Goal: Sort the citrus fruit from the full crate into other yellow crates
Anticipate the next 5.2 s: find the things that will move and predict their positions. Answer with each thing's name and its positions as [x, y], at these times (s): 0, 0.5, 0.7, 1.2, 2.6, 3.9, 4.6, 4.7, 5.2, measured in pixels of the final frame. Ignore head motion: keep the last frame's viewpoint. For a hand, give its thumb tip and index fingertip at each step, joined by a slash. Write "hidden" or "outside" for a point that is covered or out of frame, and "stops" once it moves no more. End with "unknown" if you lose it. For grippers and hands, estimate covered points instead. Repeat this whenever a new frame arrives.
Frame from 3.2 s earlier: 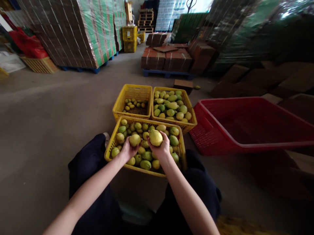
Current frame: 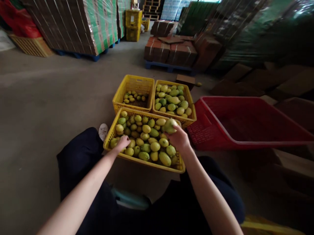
green lemon: [170, 126] [178, 133] [179, 137] [169, 134] [159, 128] [155, 132] [154, 131] [154, 132] [148, 124]
bumpy yellow lemon: [146, 129] [146, 129] [142, 133] [129, 106] [137, 126] [134, 125] [135, 126] [135, 126] [144, 134]
left hand: [131, 142]/[131, 142] [147, 138]/[144, 133] [143, 131]/[142, 131] [124, 101]/[132, 101] [136, 117]/[139, 118] [132, 116]/[136, 117] [133, 117]/[137, 118] [133, 117]/[137, 118] [143, 120]/[146, 118]
right hand: [171, 125]/[171, 124] [177, 126]/[175, 126] [177, 128]/[175, 130] [167, 125]/[162, 127] [159, 119]/[156, 120] [156, 126]/[154, 125] [153, 123]/[154, 126] [152, 123]/[153, 126] [147, 127]/[146, 119]

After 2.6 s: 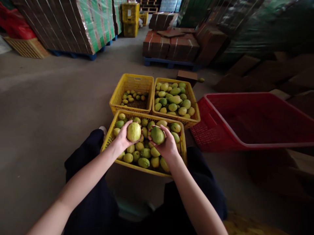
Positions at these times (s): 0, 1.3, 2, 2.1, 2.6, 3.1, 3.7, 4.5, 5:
green lemon: [158, 135] [154, 138] [153, 137] [152, 138] [145, 130] [141, 134] [136, 139] [137, 136] [135, 133]
bumpy yellow lemon: [134, 132] [131, 130] [133, 131] [132, 131] [141, 141] [139, 145] [151, 139] [153, 135] [159, 132]
left hand: [133, 121]/[136, 123] [128, 121]/[133, 121] [129, 122]/[134, 123] [129, 122]/[134, 122] [140, 126]/[143, 124] unknown
right hand: [158, 124]/[154, 126] [155, 131]/[152, 129] [152, 128]/[153, 131] [150, 128]/[152, 131] [144, 135]/[144, 125] [130, 151]/[137, 135] [138, 145]/[148, 130] [140, 138]/[151, 127] [150, 129]/[157, 127]

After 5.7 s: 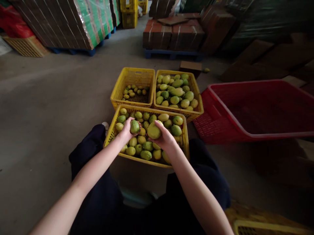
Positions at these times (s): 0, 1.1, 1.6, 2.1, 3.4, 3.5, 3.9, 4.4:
green lemon: [134, 127] [124, 125] [123, 125] [136, 125] stops
bumpy yellow lemon: [155, 130] [149, 132] [148, 133] [152, 132] [150, 124] stops
left hand: [134, 118]/[136, 119] [123, 117]/[124, 117] [122, 118]/[124, 117] [132, 118]/[137, 116] [135, 110]/[137, 115] [134, 109]/[136, 114] [132, 110]/[134, 116] [131, 107]/[133, 117]
right hand: [152, 121]/[153, 123] [146, 123]/[147, 126] [145, 124]/[146, 127] [150, 122]/[150, 124] [142, 131]/[151, 117] unknown

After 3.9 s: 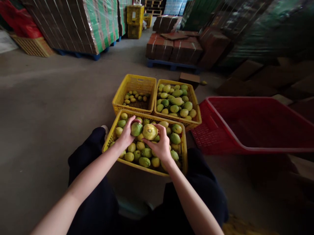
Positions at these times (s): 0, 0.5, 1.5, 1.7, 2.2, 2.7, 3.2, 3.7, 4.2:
green lemon: [136, 129] [137, 129] [144, 130] [143, 131] [138, 130] [138, 132] [138, 132] [140, 127] [141, 130]
bumpy yellow lemon: [150, 132] [150, 132] [157, 132] [155, 134] [157, 136] [157, 136] [157, 137] [157, 131] [155, 133]
left hand: [134, 115]/[136, 121] [134, 113]/[135, 123] [141, 120]/[144, 122] [144, 121]/[145, 124] [136, 123]/[141, 124] [139, 120]/[140, 124] [137, 121]/[140, 123] [136, 123]/[142, 121] [137, 125]/[143, 124]
right hand: [143, 137]/[152, 126] [143, 137]/[152, 126] [158, 125]/[156, 125] [157, 125]/[155, 127] [161, 122]/[153, 129] unknown

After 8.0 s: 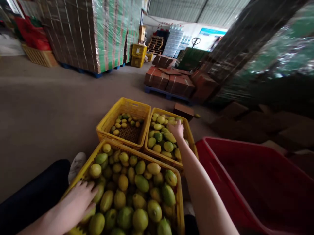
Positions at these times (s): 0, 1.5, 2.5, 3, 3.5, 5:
large wrinkled yellow lemon: hidden hidden [192, 213] [200, 220] [188, 225] outside
yellow-green lemon: hidden hidden hidden [137, 169] [115, 179] [99, 213]
left hand: [95, 202]/[99, 193] [90, 205]/[91, 197] [121, 190]/[124, 184] [138, 178]/[137, 166] [110, 175]/[120, 177] [109, 179]/[109, 198]
right hand: [167, 126]/[171, 121] [133, 180]/[136, 172] [206, 207]/[191, 193] [216, 213]/[199, 200] [205, 217]/[185, 200] [193, 234]/[168, 234]

